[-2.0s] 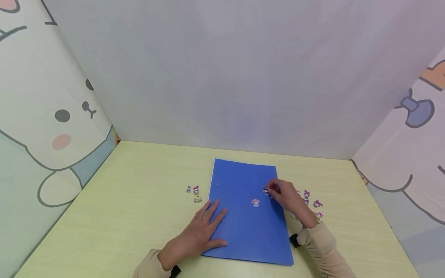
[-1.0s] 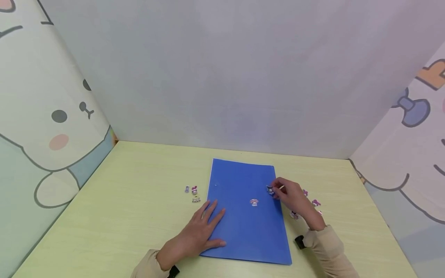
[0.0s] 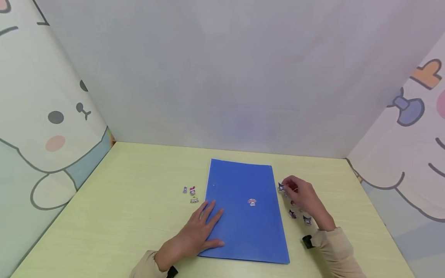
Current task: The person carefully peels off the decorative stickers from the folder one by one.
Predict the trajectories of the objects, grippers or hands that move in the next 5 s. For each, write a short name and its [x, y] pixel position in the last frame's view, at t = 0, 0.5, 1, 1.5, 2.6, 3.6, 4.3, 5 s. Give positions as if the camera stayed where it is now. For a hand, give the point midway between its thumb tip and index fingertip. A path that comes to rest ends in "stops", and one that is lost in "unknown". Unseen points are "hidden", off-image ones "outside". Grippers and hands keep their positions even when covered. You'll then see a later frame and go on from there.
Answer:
right hand: [286, 188] [294, 188] [293, 190] [290, 189] [285, 191] [271, 197] [264, 200] [258, 205]

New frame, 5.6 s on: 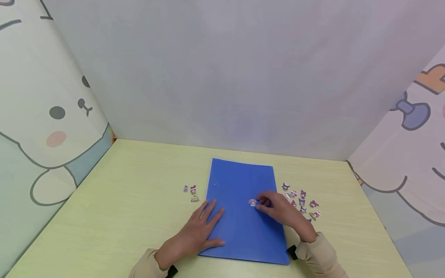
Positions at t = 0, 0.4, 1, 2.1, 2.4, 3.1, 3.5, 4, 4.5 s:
pink and white cartoon sticker: [252, 202] [252, 203] [252, 203] [253, 204] [255, 204] [263, 204] [270, 207] [280, 214] [290, 221]
right hand: [258, 207] [257, 208] [256, 209] [256, 206] [258, 205] [264, 204] [272, 207] [283, 214] [291, 222]

